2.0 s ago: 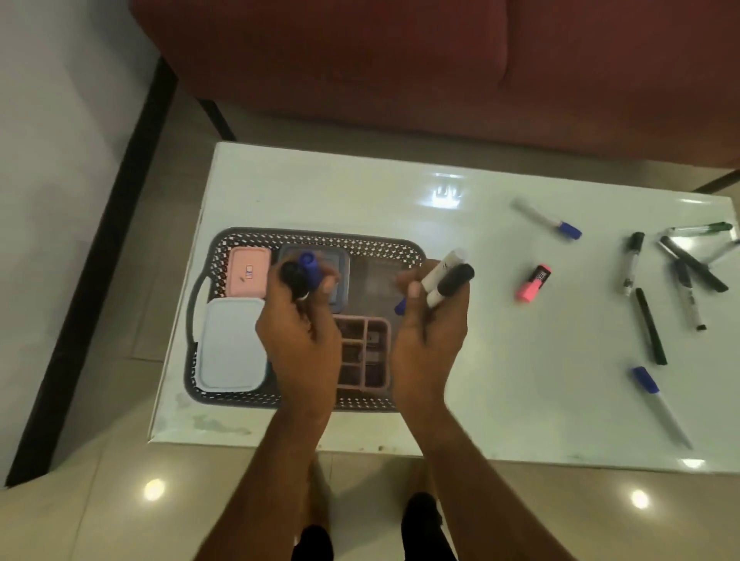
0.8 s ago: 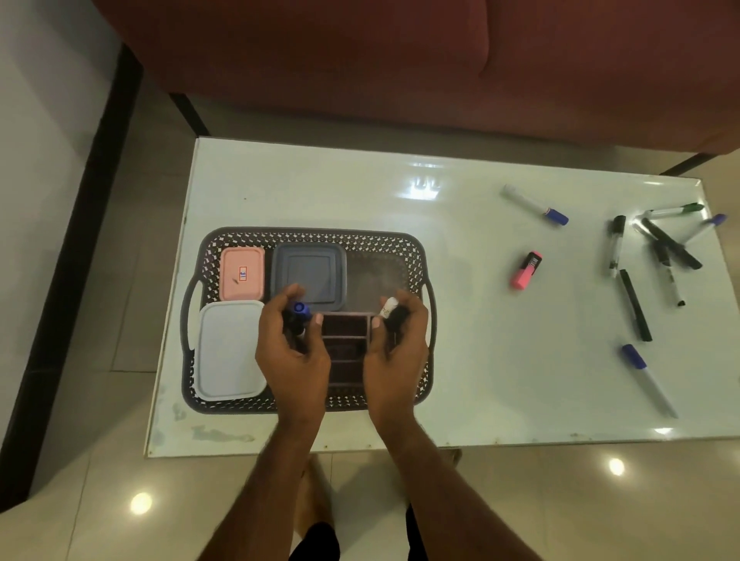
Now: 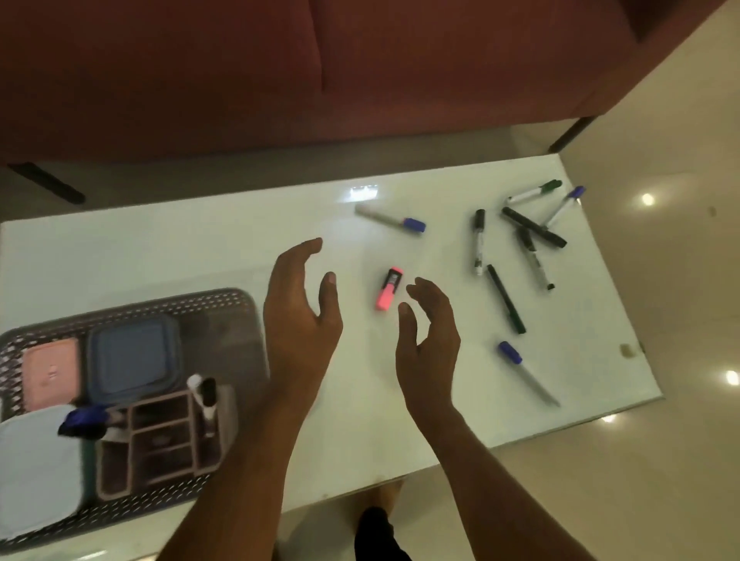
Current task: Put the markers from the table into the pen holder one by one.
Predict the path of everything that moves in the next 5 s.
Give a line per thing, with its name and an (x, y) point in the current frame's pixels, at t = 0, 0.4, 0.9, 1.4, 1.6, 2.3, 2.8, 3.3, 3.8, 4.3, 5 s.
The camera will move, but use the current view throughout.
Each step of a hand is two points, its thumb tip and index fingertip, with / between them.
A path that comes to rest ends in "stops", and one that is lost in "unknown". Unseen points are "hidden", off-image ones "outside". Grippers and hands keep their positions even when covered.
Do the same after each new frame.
white marker with blue cap: (391, 220) (391, 220) (433, 204) (473, 229) (466, 226) (261, 276) (53, 452) (97, 460) (109, 457) (89, 467) (88, 459)
white marker with black cap: (479, 242) (479, 242) (479, 242) (485, 233) (478, 226) (272, 269) (61, 437) (98, 447) (108, 445) (95, 454) (93, 448)
dark green marker: (505, 298) (505, 298) (529, 257) (526, 249) (523, 239) (359, 287) (217, 432) (201, 440) (199, 440) (208, 449) hidden
white marker with black cap: (535, 258) (535, 258) (535, 258) (525, 244) (527, 241) (347, 284) (215, 414) (206, 419) (203, 422) (213, 430) hidden
left hand: (327, 271)/(315, 244) (412, 224)/(421, 200) (428, 209)/(436, 202) (483, 249)/(472, 227) (478, 236)/(465, 224) (274, 275)/(272, 262) (49, 454)/(50, 434) (103, 456)/(74, 438) (111, 451)/(89, 434) (106, 451)/(44, 450) (400, 322)/(374, 301)
right hand: (410, 305)/(416, 285) (506, 284)/(508, 268) (530, 268)/(531, 257) (526, 260)/(528, 255) (523, 249)/(522, 254) (347, 283)/(341, 263) (203, 418)/(209, 396) (196, 428)/(199, 399) (200, 429)/(196, 403) (201, 422)/(206, 397) (462, 339)/(464, 318)

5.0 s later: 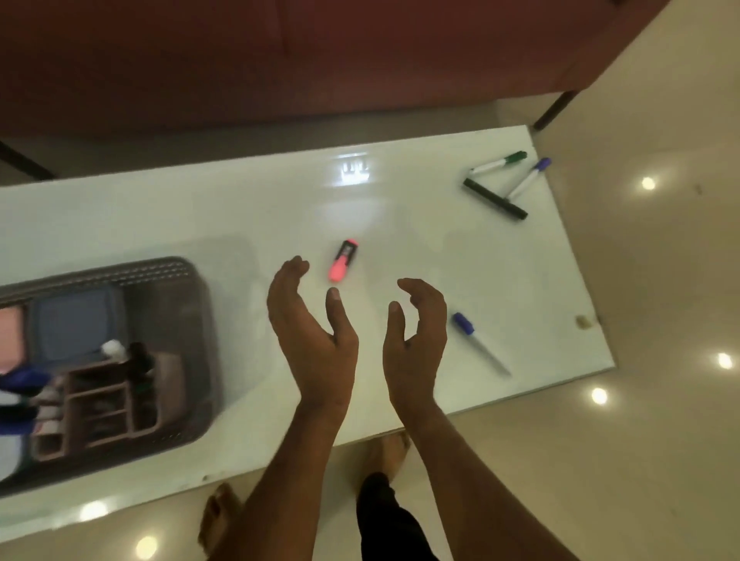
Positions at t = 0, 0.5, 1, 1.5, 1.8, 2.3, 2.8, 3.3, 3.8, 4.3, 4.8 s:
white marker with blue cap: (480, 344) (472, 334) (531, 235) (531, 186) (527, 195) (551, 218) (464, 229) (160, 239) (36, 332) (71, 364) (78, 366)
black marker: (495, 198) (495, 198) (497, 199) (457, 197) (479, 147) (497, 169) (393, 215) (55, 332) (26, 421) (81, 413) (75, 436)
white marker with green cap: (498, 163) (498, 163) (498, 163) (498, 163) (498, 163) (500, 177) (404, 216) (85, 329) (50, 418) (99, 408) (96, 428)
white marker with blue cap: (528, 179) (528, 179) (528, 179) (533, 173) (537, 187) (544, 212) (451, 226) (149, 236) (35, 337) (66, 364) (68, 370)
left hand: (329, 286)/(302, 265) (470, 257)/(464, 237) (500, 211)/(497, 189) (452, 203)/(458, 193) (490, 160)/(480, 145) (497, 184)/(492, 172) (410, 220)/(402, 209) (83, 343)/(73, 317) (51, 429)/(24, 407) (90, 428)/(78, 396) (101, 432)/(78, 409)
right hand: (401, 306)/(402, 284) (452, 349)/(466, 324) (520, 246)/(528, 227) (519, 192)/(516, 173) (534, 214)/(528, 192) (539, 217)/(542, 215) (451, 216)/(455, 205) (137, 240)/(140, 224) (39, 352)/(15, 326) (72, 376)/(33, 338) (81, 369)/(36, 342)

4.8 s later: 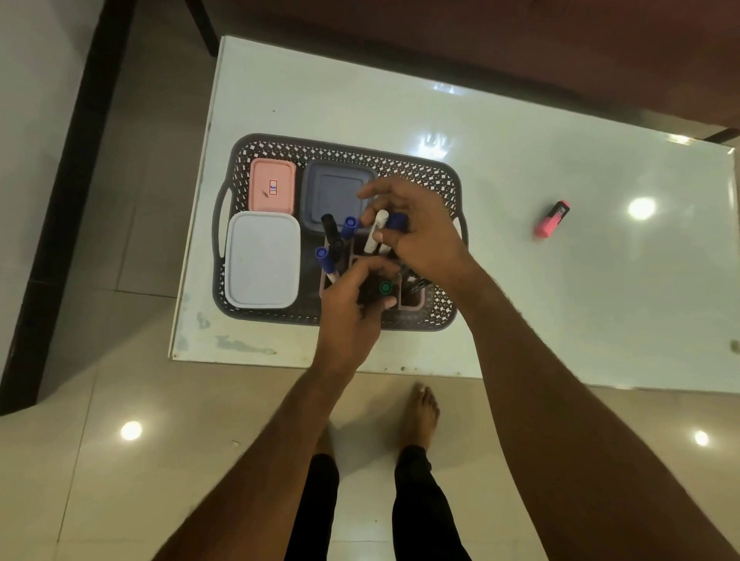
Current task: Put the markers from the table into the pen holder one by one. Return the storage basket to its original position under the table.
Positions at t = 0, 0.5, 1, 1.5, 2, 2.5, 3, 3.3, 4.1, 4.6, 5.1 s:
black marker: (369, 291) (381, 302) (391, 300) (383, 305) stops
white marker with green cap: (386, 290) (398, 298) (411, 299) (401, 300) stops
pink highlighter: (552, 220) (552, 220) (552, 220) (552, 220) (554, 217) (554, 210) (431, 202) (380, 249) (388, 274) stops
left hand: (389, 295)/(391, 268) (394, 300)/(403, 286) (426, 303)/(414, 272) (539, 220)/(532, 188) (558, 218)/(548, 198) (544, 213)/(549, 198) (403, 269)/(389, 243) (358, 290)/(357, 266) (354, 299)/(355, 279) (316, 268)/(309, 243) (234, 203)/(223, 180)
right hand: (385, 236)/(367, 198) (382, 236)/(363, 216) (397, 220)/(392, 188) (563, 207)/(568, 183) (565, 212)/(579, 200) (554, 215)/(572, 194) (427, 208)/(446, 174) (377, 253)/(376, 233) (384, 260)/(379, 253) (433, 223)/(433, 216) (449, 236)/(453, 216)

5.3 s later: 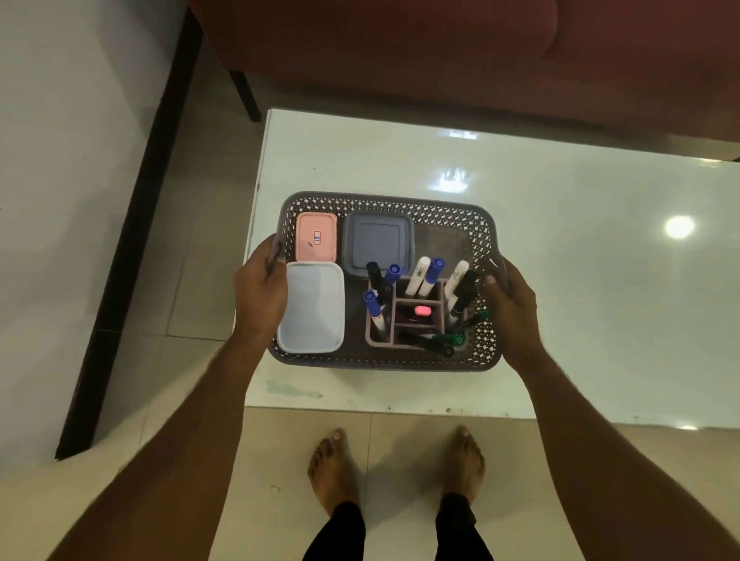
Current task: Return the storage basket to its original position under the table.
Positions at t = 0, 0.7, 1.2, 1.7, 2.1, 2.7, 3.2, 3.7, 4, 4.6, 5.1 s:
gray storage basket: (387, 281) (383, 280) (396, 306) (401, 407) (383, 508) outside (360, 449) (364, 402) (363, 389) (365, 405) (365, 386)
left hand: (281, 254)/(289, 237) (281, 254)/(294, 247) (291, 279)/(305, 271) (282, 387)/(298, 371) (261, 495)/(283, 475) (243, 559)/(260, 542) (287, 443)/(298, 431) (303, 394)/(312, 390) (306, 381)/(315, 385) (323, 407)/(308, 388) (350, 419)/(335, 399)
right hand: (488, 279)/(478, 258) (494, 271)/(483, 256) (505, 298)/(488, 284) (533, 396)/(512, 373) (518, 508)/(496, 478) outside/(444, 538) (437, 447)/(424, 439) (431, 397)/(422, 390) (429, 381)/(422, 373) (429, 402)/(447, 386) (377, 414)/(401, 409)

